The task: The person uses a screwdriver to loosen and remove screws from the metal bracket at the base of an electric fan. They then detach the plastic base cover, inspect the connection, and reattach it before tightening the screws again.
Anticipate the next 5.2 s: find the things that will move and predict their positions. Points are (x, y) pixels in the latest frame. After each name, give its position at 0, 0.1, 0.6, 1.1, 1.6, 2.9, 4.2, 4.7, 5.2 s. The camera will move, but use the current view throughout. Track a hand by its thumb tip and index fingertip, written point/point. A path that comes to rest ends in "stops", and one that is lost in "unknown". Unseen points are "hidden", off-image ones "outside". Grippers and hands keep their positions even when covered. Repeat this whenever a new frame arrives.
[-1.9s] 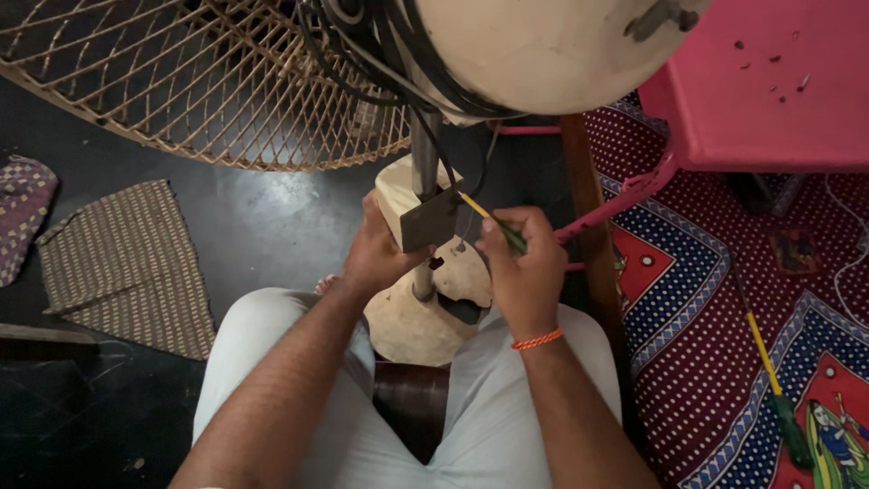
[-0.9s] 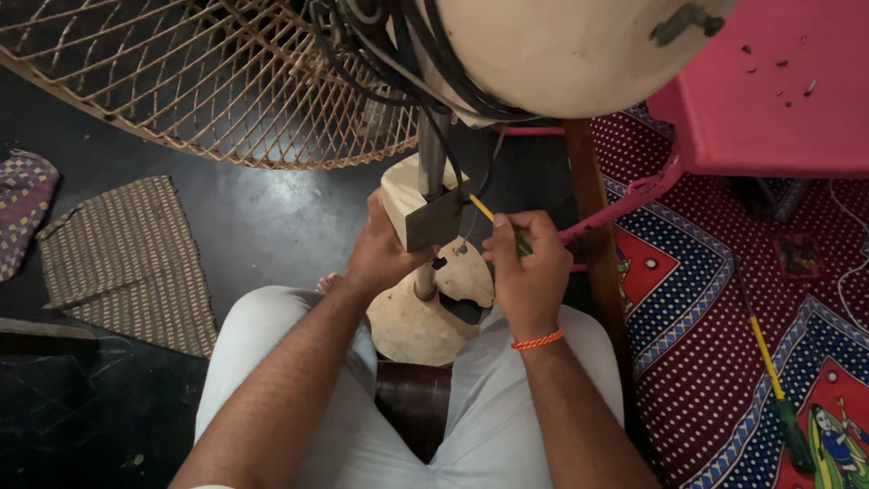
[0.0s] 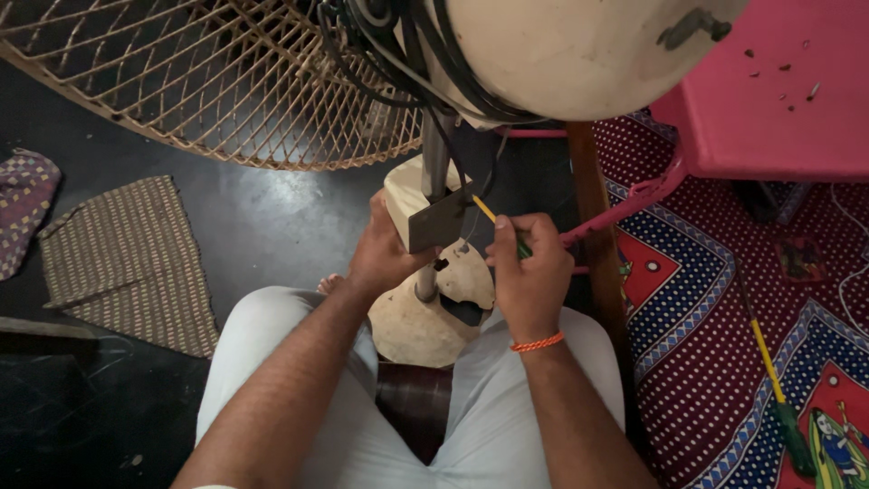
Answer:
short green-handled screwdriver: (500, 223) (500, 223) (500, 224) (498, 224) (492, 226) (458, 215) (455, 221) stops
right hand: (498, 221)/(500, 229) (499, 221)/(501, 229) (497, 223)/(502, 226) (494, 224)/(500, 223) (488, 227)/(496, 220) (467, 210)/(474, 191) (461, 208)/(471, 193) stops

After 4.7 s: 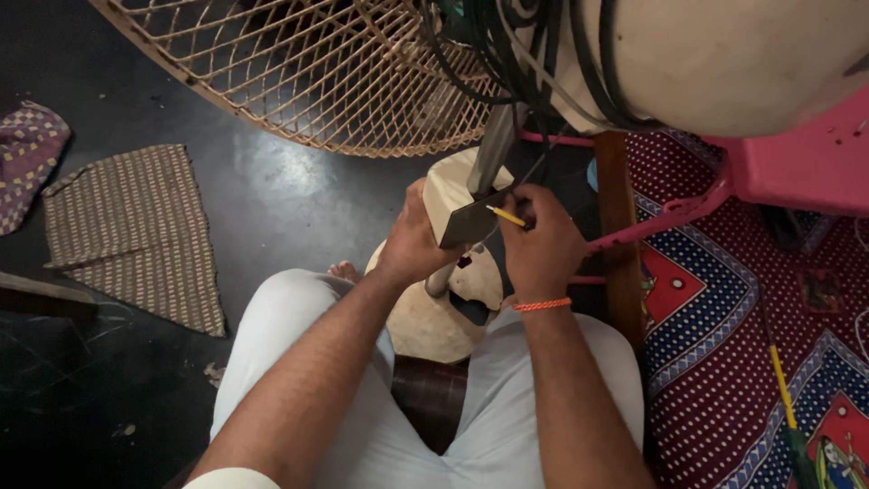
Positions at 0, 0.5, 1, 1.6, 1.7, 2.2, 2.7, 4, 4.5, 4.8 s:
short green-handled screwdriver: (515, 219) (519, 217) (515, 220) (521, 221) (541, 226) (827, 118) (810, 144) stops
long yellow-shafted screwdriver: (785, 394) (785, 394) (785, 394) (785, 394) (785, 394) (785, 394) (785, 394) (517, 349) stops
left hand: (466, 248)/(434, 178) (465, 247)/(437, 177) (466, 248)/(437, 178) (467, 248)/(440, 178) (464, 250)/(442, 179) (466, 244)/(434, 179) (462, 248)/(437, 178) (470, 218)/(432, 157) stops
right hand: (503, 201)/(518, 192) (506, 201)/(523, 189) (500, 206)/(517, 193) (506, 207)/(522, 197) (527, 208)/(542, 203) (786, 146)/(809, 147) (846, 180)/(854, 168) (531, 390)/(525, 357) (536, 369)/(508, 341) (545, 366)/(511, 342)

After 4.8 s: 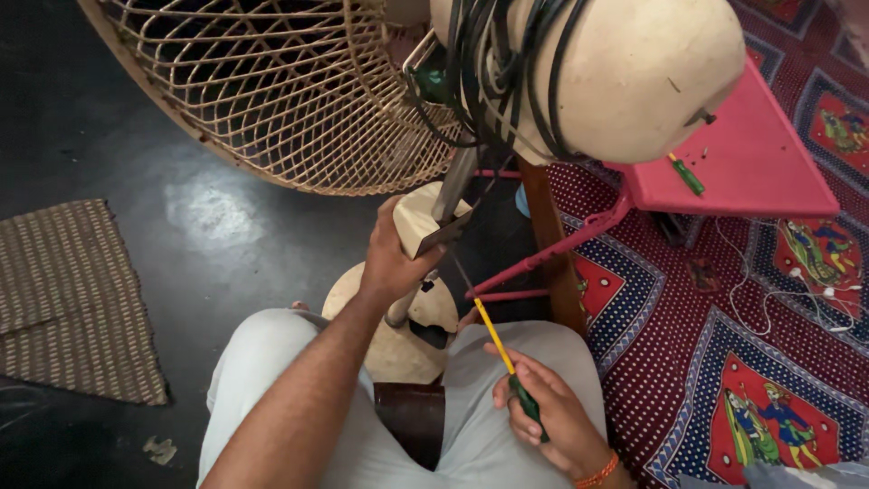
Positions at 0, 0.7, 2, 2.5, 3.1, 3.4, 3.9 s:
right hand: (524, 364)/(491, 349) (530, 356)/(494, 346) (526, 377)/(523, 349) stops

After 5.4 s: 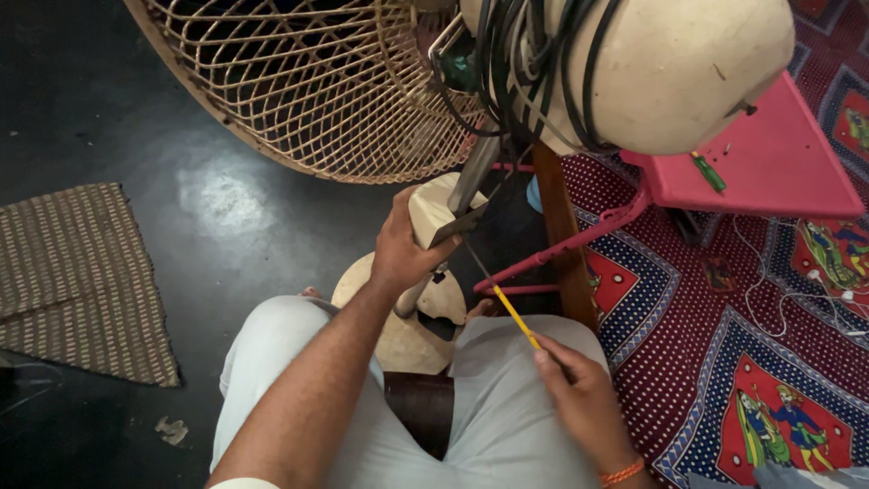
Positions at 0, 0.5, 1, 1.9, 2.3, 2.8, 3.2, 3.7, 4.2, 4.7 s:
left hand: (458, 238)/(419, 186) (456, 238)/(417, 184) (458, 241)/(418, 185) (451, 260)/(412, 186) (450, 263)/(416, 190) (445, 257)/(417, 191) stops
right hand: (544, 356)/(530, 341) (543, 361)/(542, 354) (545, 362)/(541, 351) (551, 353)/(543, 353) (549, 354)/(548, 349) (542, 359)/(543, 351) (545, 354)/(536, 349) (543, 355)/(546, 342) (539, 360)/(552, 340) (529, 362)/(536, 343)

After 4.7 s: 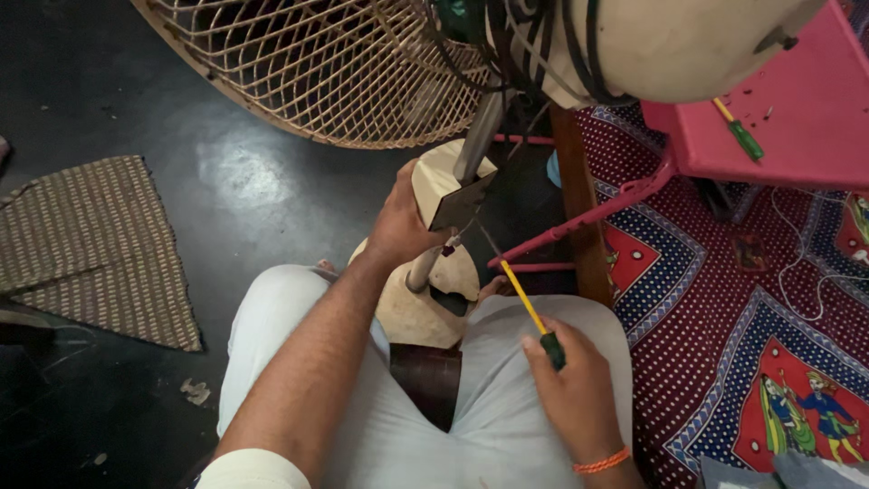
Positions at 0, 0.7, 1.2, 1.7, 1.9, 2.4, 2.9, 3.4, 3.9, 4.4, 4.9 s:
long yellow-shafted screwdriver: (527, 303) (537, 290) (521, 315) (502, 308) (505, 307) stops
right hand: (534, 336)/(542, 318) (551, 328)/(565, 317) (534, 346)/(542, 339) (528, 329)/(517, 335) (528, 324)/(515, 335) (529, 322)/(518, 334) (528, 322)/(518, 334) (528, 322)/(518, 334) (531, 320)/(521, 333) (529, 321)/(521, 336) (529, 320)/(525, 323)

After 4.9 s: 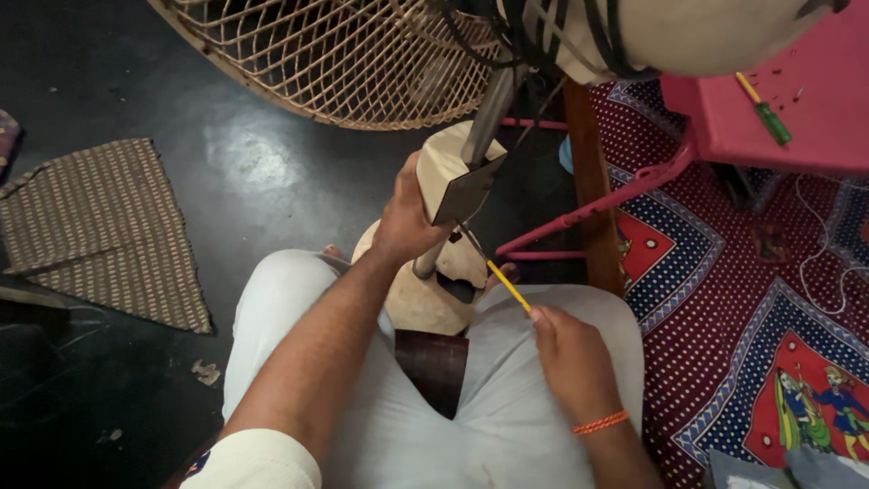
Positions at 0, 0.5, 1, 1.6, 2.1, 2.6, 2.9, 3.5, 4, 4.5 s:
right hand: (536, 312)/(532, 315) (535, 311)/(530, 313) (526, 311)/(531, 314) (525, 326)/(526, 298) (530, 325)/(532, 309) (524, 326)/(531, 314) (526, 317)/(530, 314) (524, 326)/(532, 314) (522, 322)/(531, 312) (527, 319)/(532, 306)

